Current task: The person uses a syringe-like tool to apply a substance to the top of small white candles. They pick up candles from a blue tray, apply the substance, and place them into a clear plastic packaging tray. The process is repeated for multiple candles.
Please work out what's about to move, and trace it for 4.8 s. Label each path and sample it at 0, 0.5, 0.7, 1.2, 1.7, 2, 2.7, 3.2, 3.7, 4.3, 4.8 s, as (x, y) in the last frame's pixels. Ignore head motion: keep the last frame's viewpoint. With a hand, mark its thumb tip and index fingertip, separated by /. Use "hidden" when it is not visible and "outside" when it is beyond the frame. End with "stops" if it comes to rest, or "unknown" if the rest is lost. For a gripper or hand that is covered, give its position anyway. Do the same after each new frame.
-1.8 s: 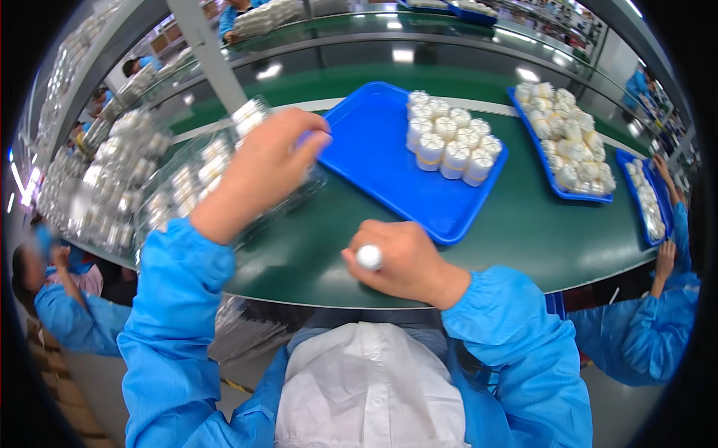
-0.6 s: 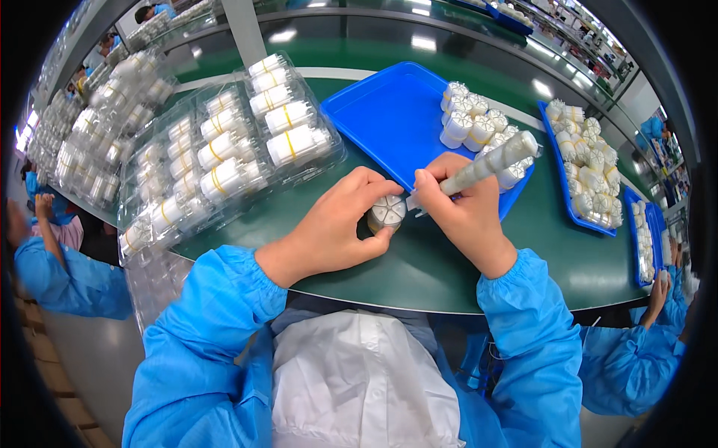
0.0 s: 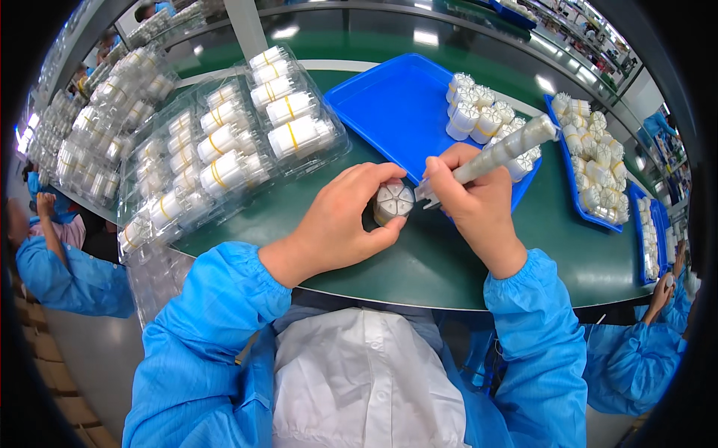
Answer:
syringe-like applicator tool: (489, 160) (481, 165) (474, 164) (474, 164) (481, 159) (466, 162) (552, 143) (554, 148) (559, 150) (485, 187) (489, 183)
banded bundle of white candles: (393, 203) (392, 206) (394, 206) (395, 206) (397, 205) (397, 205) (363, 177) hidden hidden (364, 179) (364, 179)
banded bundle of white candles: (462, 121) (462, 121) (462, 121) (462, 121) (462, 121) (462, 121) (462, 121) (468, 116) (474, 111) (407, 226) (405, 230)
left hand: (395, 223)/(402, 172) (397, 222)/(402, 176) (395, 224)/(403, 172) (395, 225)/(404, 176) (397, 227)/(401, 172) (404, 231)/(407, 175) (368, 194)/(372, 148) (468, 132)/(468, 106) (468, 144)/(471, 110) (417, 246)/(417, 189) (410, 246)/(416, 197)
right hand: (423, 167)/(431, 181) (419, 171)/(425, 181) (419, 172)/(424, 181) (417, 173)/(424, 183) (423, 167)/(428, 179) (412, 175)/(419, 183) (506, 124)/(500, 139) (521, 129)/(511, 142) (527, 130)/(510, 139) (430, 196)/(437, 201) (432, 193)/(439, 197)

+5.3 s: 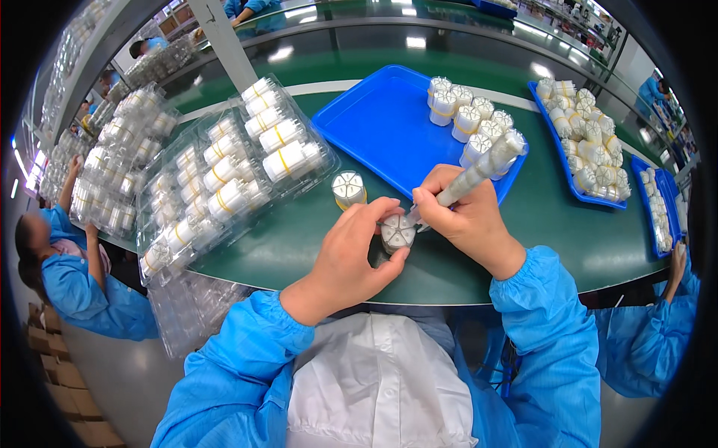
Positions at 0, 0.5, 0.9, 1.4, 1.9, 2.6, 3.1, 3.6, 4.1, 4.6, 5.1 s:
syringe-like applicator tool: (469, 180) (473, 179) (461, 186) (459, 188) (470, 204) (461, 208) (457, 207) (457, 210) (457, 213) (432, 223) (540, 151)
banded bundle of white candles: (397, 234) (397, 236) (398, 237) (398, 236) (319, 240) hidden hidden hidden hidden hidden hidden
banded bundle of white candles: (475, 150) (475, 150) (475, 150) (475, 150) (475, 150) (475, 150) (475, 150) (475, 150) (475, 150) (475, 150) (460, 144)
left hand: (403, 251)/(398, 202) (399, 254)/(395, 201) (397, 253)/(393, 197) (408, 258)/(403, 204) (338, 252)/(322, 216) (358, 194)/(342, 159) (222, 109)/(206, 104) (224, 108)/(222, 96) (222, 101)/(220, 92) (366, 83)/(366, 70) (463, 158)/(453, 127)
right hand: (414, 197)/(422, 202) (416, 197)/(424, 198) (411, 205)/(420, 208) (406, 211)/(416, 210) (417, 206)/(427, 213) (415, 214)/(427, 218) (413, 213)/(425, 216) unknown

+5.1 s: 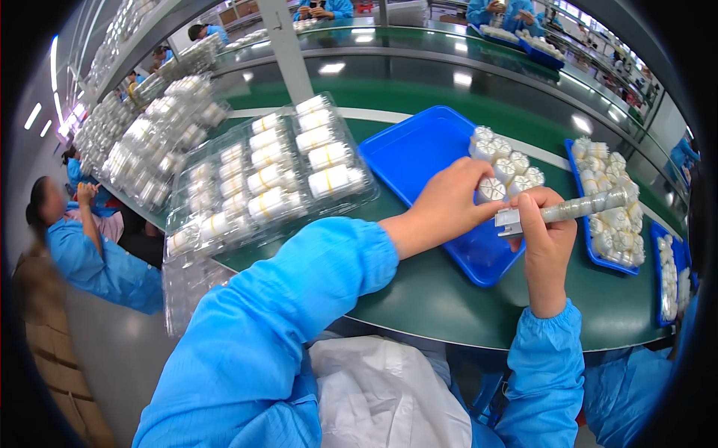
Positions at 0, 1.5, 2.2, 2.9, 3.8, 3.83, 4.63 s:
syringe-like applicator tool: (561, 211) (477, 225) (481, 229) hidden (570, 192) (574, 193) (540, 211)
banded bundle of white candles: (490, 193) (408, 262) (409, 259) (411, 258) hidden hidden hidden
banded bundle of white candles: (482, 153) (482, 153) (482, 153) (482, 153) (482, 153) (482, 153) (444, 218)
left hand: (491, 206)/(486, 176) (412, 275)/(419, 238) (410, 274)/(420, 228) (409, 275)/(418, 225) (413, 219)/(413, 183) (429, 204)/(430, 170) (447, 229)/(456, 196)
right hand: (517, 196)/(512, 206) (427, 238)/(435, 244) (427, 239)/(435, 242) unknown

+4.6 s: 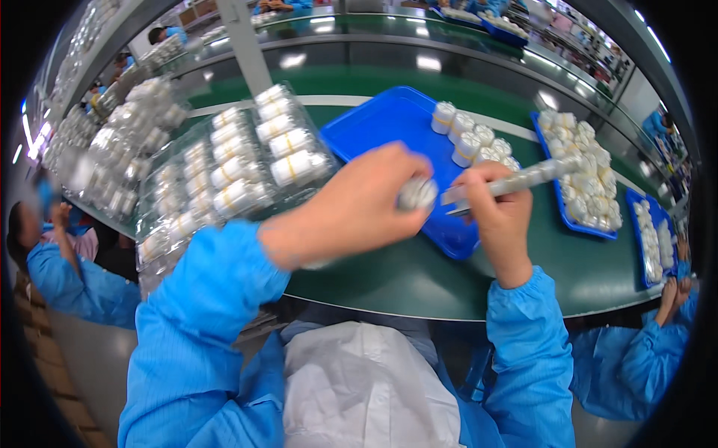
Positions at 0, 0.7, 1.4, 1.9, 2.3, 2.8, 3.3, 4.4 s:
syringe-like applicator tool: (514, 183) (463, 223) (469, 214) (463, 217) (464, 218) (465, 213) (483, 204) (473, 218)
banded bundle of white candles: (416, 195) (396, 245) (394, 247) (395, 249) (396, 250) (396, 252) (329, 234) hidden
left hand: (420, 206)/(427, 172) (400, 258)/(403, 217) (393, 260)/(397, 212) (393, 262)/(398, 211) (394, 263)/(403, 213) (395, 271)/(404, 219) (348, 243)/(335, 188) (235, 81)/(222, 89)
right hand: (464, 175)/(462, 187) (413, 224)/(421, 227) (414, 224)/(422, 224) (412, 228)/(420, 228) (411, 228)/(418, 226) (413, 226)/(422, 227) (432, 208)/(440, 218) (423, 216)/(431, 225)

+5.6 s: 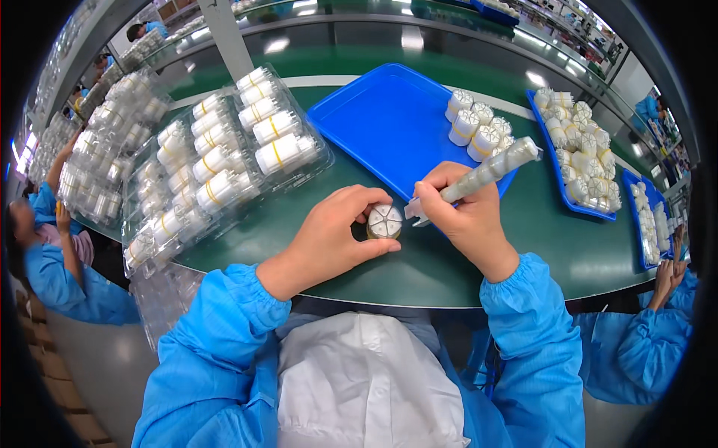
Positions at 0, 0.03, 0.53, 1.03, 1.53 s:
syringe-like applicator tool: (476, 179) (474, 180) (461, 183) (455, 188) (456, 192)
right hand: (415, 189)/(421, 195) (414, 190)/(421, 196) (404, 198)/(410, 203) stops

